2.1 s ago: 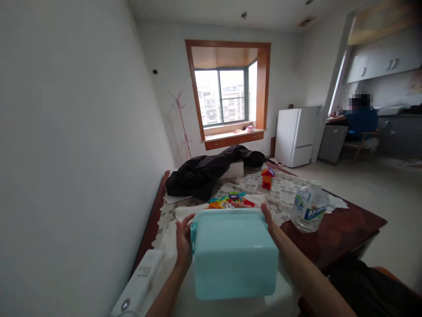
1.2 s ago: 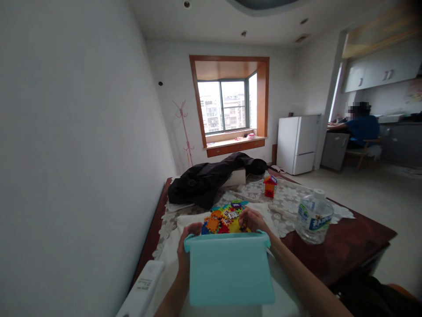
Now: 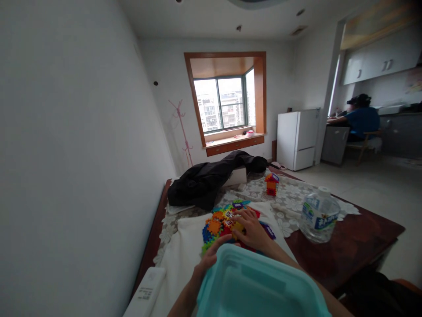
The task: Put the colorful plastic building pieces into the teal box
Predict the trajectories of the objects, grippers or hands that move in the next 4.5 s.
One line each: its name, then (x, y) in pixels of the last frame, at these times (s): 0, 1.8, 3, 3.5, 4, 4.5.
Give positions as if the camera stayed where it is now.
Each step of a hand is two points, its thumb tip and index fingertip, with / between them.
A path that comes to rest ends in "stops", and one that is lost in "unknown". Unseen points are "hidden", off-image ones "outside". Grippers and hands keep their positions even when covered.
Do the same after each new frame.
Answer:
teal plastic box: (257, 286) (249, 292) (250, 288) (250, 287) (256, 285) (261, 284)
left hand: (216, 257)/(230, 240) (209, 241)/(219, 236) (208, 242)/(218, 238) (209, 242)/(216, 237) (212, 244)/(218, 238) (216, 244)/(223, 244)
right hand: (235, 230)/(230, 221) (254, 218)/(242, 221) (243, 226)/(240, 215) (252, 208)/(246, 202) (241, 225)/(237, 218) unknown

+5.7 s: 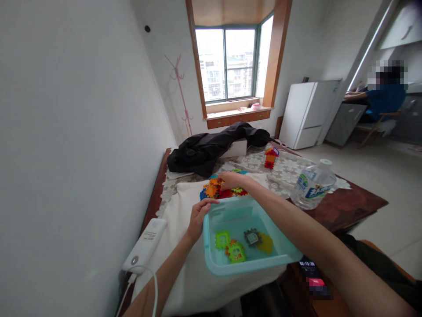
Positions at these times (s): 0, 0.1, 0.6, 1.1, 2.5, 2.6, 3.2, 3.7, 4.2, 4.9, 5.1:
plain orange building piece: hidden hidden hidden hidden hidden hidden hidden hidden (214, 189) (237, 228) (237, 228)
right hand: (222, 189)/(219, 184) (223, 184)/(219, 182) (227, 180)/(225, 178) unknown

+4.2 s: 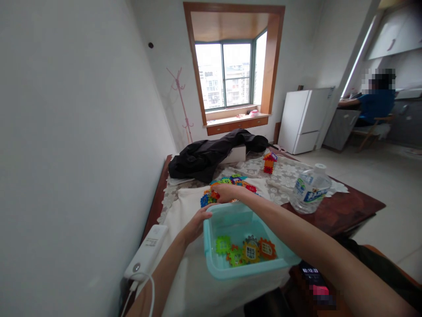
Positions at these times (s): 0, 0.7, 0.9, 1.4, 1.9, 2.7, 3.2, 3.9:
plain orange building piece: (215, 195) (238, 231) stops
gray window piece: hidden hidden hidden hidden (223, 180) (270, 253) stops
right hand: (218, 203)/(212, 194) (213, 182)/(215, 191) (220, 201)/(212, 192) (222, 197)/(218, 195) (221, 184)/(219, 182) (236, 204)/(231, 190) (236, 186)/(230, 184) (214, 188)/(212, 189)

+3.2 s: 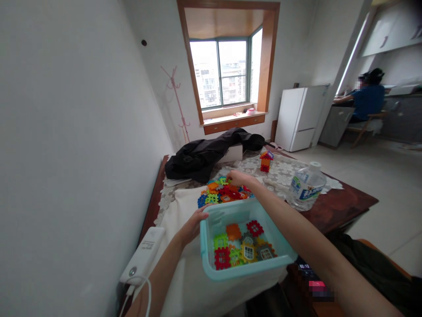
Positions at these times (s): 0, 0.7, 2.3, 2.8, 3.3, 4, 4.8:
plain orange building piece: hidden hidden hidden hidden (214, 176) (233, 247) (233, 247)
plain gray building piece: hidden hidden hidden hidden (213, 183) (219, 265) (219, 265)
right hand: (233, 186)/(227, 185) (211, 189)/(209, 190) (225, 183)/(221, 178) (223, 195)/(220, 193) (217, 183)/(208, 179) (223, 204)/(215, 193) (225, 200)/(226, 196)

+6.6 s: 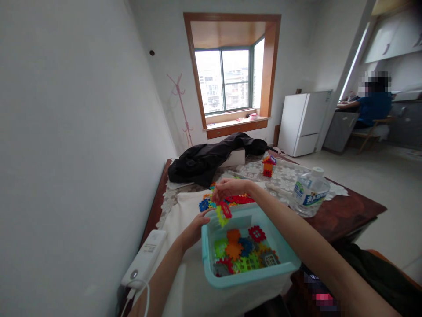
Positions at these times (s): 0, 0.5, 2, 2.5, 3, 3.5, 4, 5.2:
blue building piece: hidden hidden hidden hidden (220, 194) (224, 190) (226, 199) (244, 258)
left hand: (211, 220)/(219, 210) (211, 220)/(219, 211) (211, 220)/(220, 210) (210, 220)/(219, 209) (211, 220)/(220, 211) (210, 219)/(223, 215) stops
right hand: (211, 189)/(211, 198) (218, 210)/(214, 200) (215, 210)/(214, 206) (218, 212)/(213, 211) (221, 197)/(217, 195) (229, 194)/(222, 192) (231, 204)/(230, 200) (222, 209)/(212, 197)

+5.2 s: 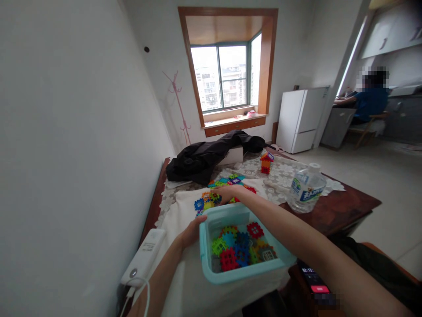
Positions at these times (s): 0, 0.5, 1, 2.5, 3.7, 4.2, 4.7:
right hand: (221, 207)/(210, 195) (221, 205)/(219, 199) (220, 186)/(216, 183) (223, 200)/(215, 195) unknown

